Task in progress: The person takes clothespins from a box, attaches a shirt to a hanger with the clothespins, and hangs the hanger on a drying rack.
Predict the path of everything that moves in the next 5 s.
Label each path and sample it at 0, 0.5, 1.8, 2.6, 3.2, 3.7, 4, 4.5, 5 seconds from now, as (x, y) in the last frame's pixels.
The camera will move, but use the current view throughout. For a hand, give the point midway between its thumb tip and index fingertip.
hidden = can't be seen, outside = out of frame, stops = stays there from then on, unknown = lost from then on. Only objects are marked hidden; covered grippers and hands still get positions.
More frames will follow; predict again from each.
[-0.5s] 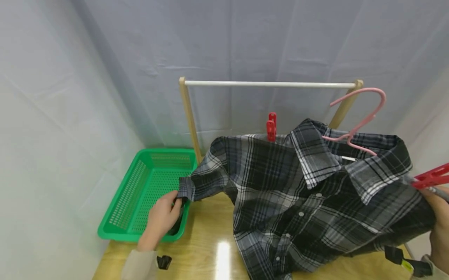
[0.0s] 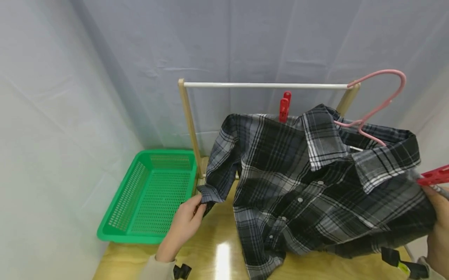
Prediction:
black and gray plaid shirt: (309, 194) (309, 192) (310, 189) (309, 189) (309, 191) (307, 193) (309, 198) (309, 202) (312, 206)
pink hanger: hidden (355, 124) (348, 123) (347, 124) (346, 123) (343, 116) (344, 113) (345, 111) (347, 112)
red clothespin: hidden (437, 175) (432, 174) (431, 174) (432, 173) (426, 167) (428, 165) stops
left hand: (198, 205) (220, 210) (186, 160) (181, 118) (182, 123) (171, 131) (164, 135) (156, 145) (145, 160)

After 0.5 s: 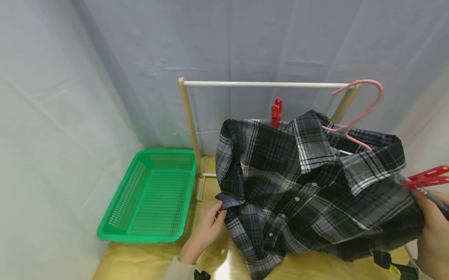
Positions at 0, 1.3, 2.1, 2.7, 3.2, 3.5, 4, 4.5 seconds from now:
black and gray plaid shirt: (304, 194) (305, 191) (304, 191) (304, 193) (301, 194) (303, 199) (303, 204) (305, 207)
pink hanger: (348, 128) (342, 127) (340, 128) (340, 127) (336, 120) (335, 118) stops
red clothespin: (427, 178) (422, 177) (422, 177) (421, 176) (416, 170) (417, 169) stops
left hand: (218, 211) (187, 162) (182, 122) (183, 127) (173, 135) (166, 138) (158, 148) (147, 162)

